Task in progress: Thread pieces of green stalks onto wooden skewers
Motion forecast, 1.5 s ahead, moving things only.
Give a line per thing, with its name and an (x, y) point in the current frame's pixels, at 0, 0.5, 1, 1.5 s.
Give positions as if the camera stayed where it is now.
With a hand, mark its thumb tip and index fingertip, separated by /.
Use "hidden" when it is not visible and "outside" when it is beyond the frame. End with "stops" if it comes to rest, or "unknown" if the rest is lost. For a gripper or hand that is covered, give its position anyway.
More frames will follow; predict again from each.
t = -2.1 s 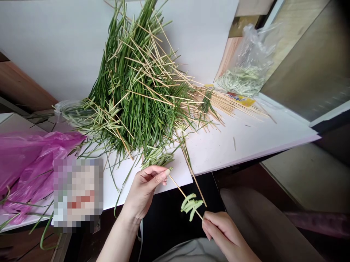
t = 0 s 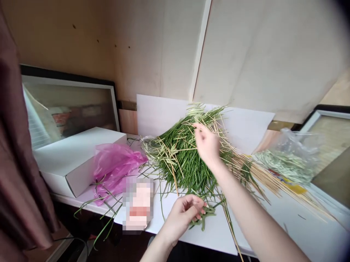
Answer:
left hand: (207, 201)/(206, 208) (199, 193)/(198, 199) (199, 189)/(198, 195) (195, 188)/(195, 191)
right hand: (195, 131)/(193, 129) (187, 176)/(189, 174) (266, 186)/(269, 183) (273, 191)/(275, 188)

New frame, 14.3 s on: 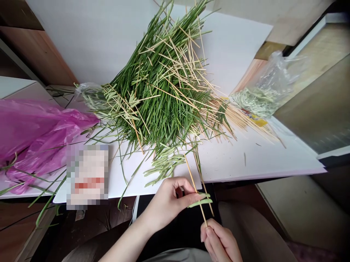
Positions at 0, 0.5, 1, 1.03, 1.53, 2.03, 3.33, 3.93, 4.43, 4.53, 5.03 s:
wooden skewer: (197, 194) (193, 194) (188, 195) (188, 195) (184, 197) (183, 198) (194, 191) (194, 191) (199, 191) stops
green stalk piece: (200, 202) (197, 204) (193, 205) (193, 205) (190, 207) (189, 206) (198, 201) (198, 200) (202, 199) stops
green stalk piece: (199, 196) (194, 197) (190, 197) (190, 197) (185, 200) (185, 200) (195, 195) (197, 194) stops
green stalk piece: hidden hidden (163, 157) (162, 156) (167, 157) (166, 157) (196, 188) (196, 188) (199, 188) stops
left hand: (206, 196)/(194, 201) (159, 162)/(161, 159) (162, 160)/(160, 160) (163, 159)/(160, 160) (168, 159)/(165, 165) (168, 161)/(163, 163) (200, 193)/(190, 195) (199, 196)/(193, 197) (197, 195)/(194, 194) (197, 195)/(195, 193) (167, 160)/(168, 158)

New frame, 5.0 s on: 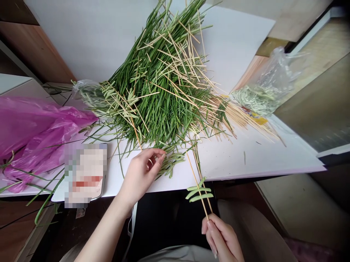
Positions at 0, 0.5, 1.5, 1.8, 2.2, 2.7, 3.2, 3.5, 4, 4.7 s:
wooden skewer: (199, 189) (197, 189) (193, 189) (189, 190) (183, 193) (184, 195) (186, 192) stops
green stalk piece: (201, 196) (200, 197) (196, 198) (194, 199) (188, 201) (189, 202) (191, 200) stops
green stalk piece: (198, 190) (196, 190) (193, 191) (191, 192) (184, 195) (184, 196) (187, 194) stops
green stalk piece: (197, 186) (196, 187) (192, 188) (189, 189) (183, 191) (183, 193) (186, 190) stops
green stalk piece: hidden hidden hidden (165, 154) (167, 155) (167, 167) (169, 154) stops
left hand: (166, 159)/(167, 157) (163, 166)/(164, 165) (162, 164)/(164, 159) (159, 155)/(156, 153) (166, 161)/(163, 159) (172, 168)/(169, 165) (163, 154)/(164, 152) (169, 159)/(171, 156) (169, 161)/(167, 157) (169, 162)/(169, 156)
right hand: (207, 220)/(204, 240) (206, 220)/(203, 239) (204, 220)/(201, 239) (202, 220)/(201, 240) (198, 222)/(199, 243) (198, 222)/(199, 244) (199, 222)/(199, 242) stops

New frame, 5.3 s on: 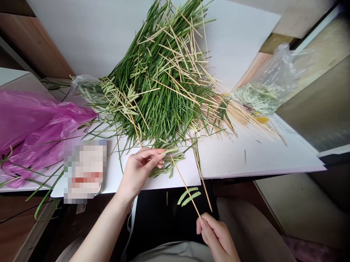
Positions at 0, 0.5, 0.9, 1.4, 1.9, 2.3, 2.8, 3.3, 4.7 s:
wooden skewer: (187, 190) (184, 188) (185, 188) (185, 190) (182, 192) (191, 183) (186, 187) (184, 188) (183, 189)
green stalk piece: (169, 151) (168, 152) (169, 153) (170, 156) (167, 157) (194, 183) (188, 186) (186, 187) (185, 189)
left hand: (167, 156)/(167, 153) (167, 156)/(168, 153) (168, 157)/(169, 153) (169, 159)/(172, 155) (169, 158)/(165, 162) (199, 186)/(189, 187) (171, 164)/(175, 160) (167, 157)/(168, 154) (168, 155)/(168, 156)

